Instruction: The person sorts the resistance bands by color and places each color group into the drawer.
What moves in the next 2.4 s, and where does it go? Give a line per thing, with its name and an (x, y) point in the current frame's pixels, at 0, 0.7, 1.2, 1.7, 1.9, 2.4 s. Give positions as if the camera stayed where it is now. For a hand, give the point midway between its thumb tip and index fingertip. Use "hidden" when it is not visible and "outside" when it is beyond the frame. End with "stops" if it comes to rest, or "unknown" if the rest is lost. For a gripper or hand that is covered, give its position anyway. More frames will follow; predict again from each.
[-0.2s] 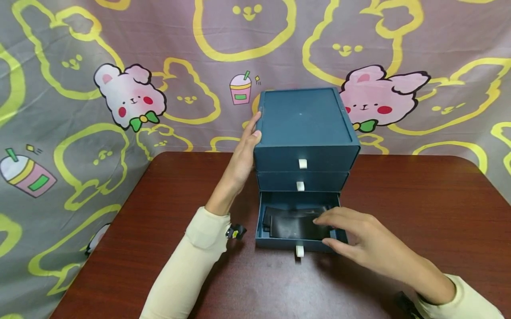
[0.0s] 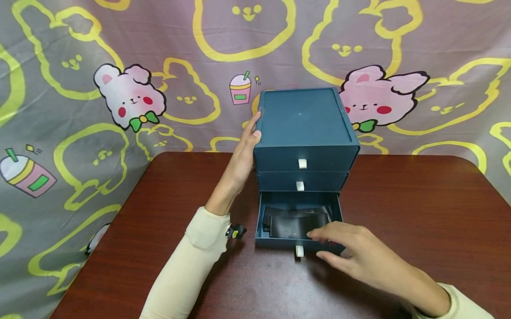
black resistance band: (297, 223) (297, 223) (297, 223) (297, 212) (296, 206) hidden
blue plastic drawer with white pull tab: (301, 226) (301, 226) (301, 226) (301, 217) (300, 212) hidden
right hand: (313, 246) (299, 258) (295, 254) (295, 238) (295, 230) unknown

